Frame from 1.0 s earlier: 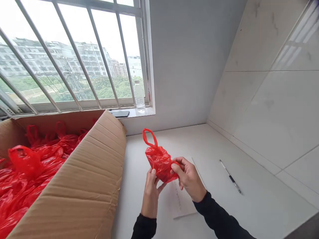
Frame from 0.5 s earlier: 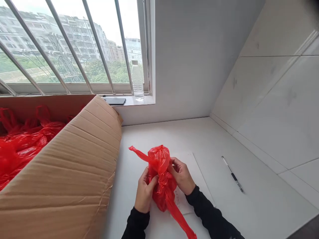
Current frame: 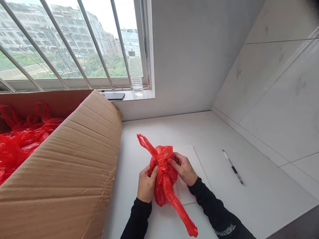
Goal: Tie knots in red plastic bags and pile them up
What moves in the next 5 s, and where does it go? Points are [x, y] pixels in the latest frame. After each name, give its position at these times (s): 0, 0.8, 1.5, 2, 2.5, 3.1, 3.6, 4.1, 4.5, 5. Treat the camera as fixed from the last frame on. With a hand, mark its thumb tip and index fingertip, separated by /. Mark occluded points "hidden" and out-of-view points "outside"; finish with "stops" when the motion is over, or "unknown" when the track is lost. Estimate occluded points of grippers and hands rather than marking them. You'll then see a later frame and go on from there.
knotted red plastic bag: [164, 174] [166, 165] [165, 163] [163, 170] [166, 180] [165, 170] [165, 171] [166, 161] [161, 161] [167, 159]
left hand: [160, 168]/[161, 163] [157, 166]/[157, 156] [159, 166]/[157, 155] [159, 167]/[158, 162] [165, 169]/[164, 161] [165, 170]/[163, 162] [157, 165]/[161, 165] [161, 168]/[158, 157] [154, 165]/[153, 155] [162, 168]/[156, 155]
right hand: [169, 160]/[167, 161] [173, 156]/[170, 153] [173, 157]/[170, 152] [173, 160]/[166, 151] [171, 159]/[168, 159] [172, 157]/[168, 157] [171, 160]/[168, 157] [175, 155]/[171, 152] [168, 164]/[166, 153] [173, 157]/[171, 150]

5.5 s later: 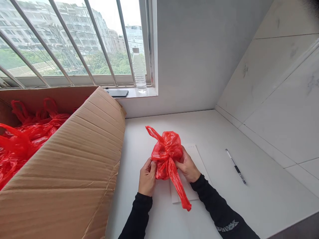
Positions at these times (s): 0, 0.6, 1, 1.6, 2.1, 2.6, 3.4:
left hand: [157, 159]/[159, 154] [157, 160]/[159, 156] [165, 165]/[160, 155] [162, 163]/[162, 158] [165, 167]/[161, 156] [166, 166]/[162, 155] [152, 154]/[157, 157]

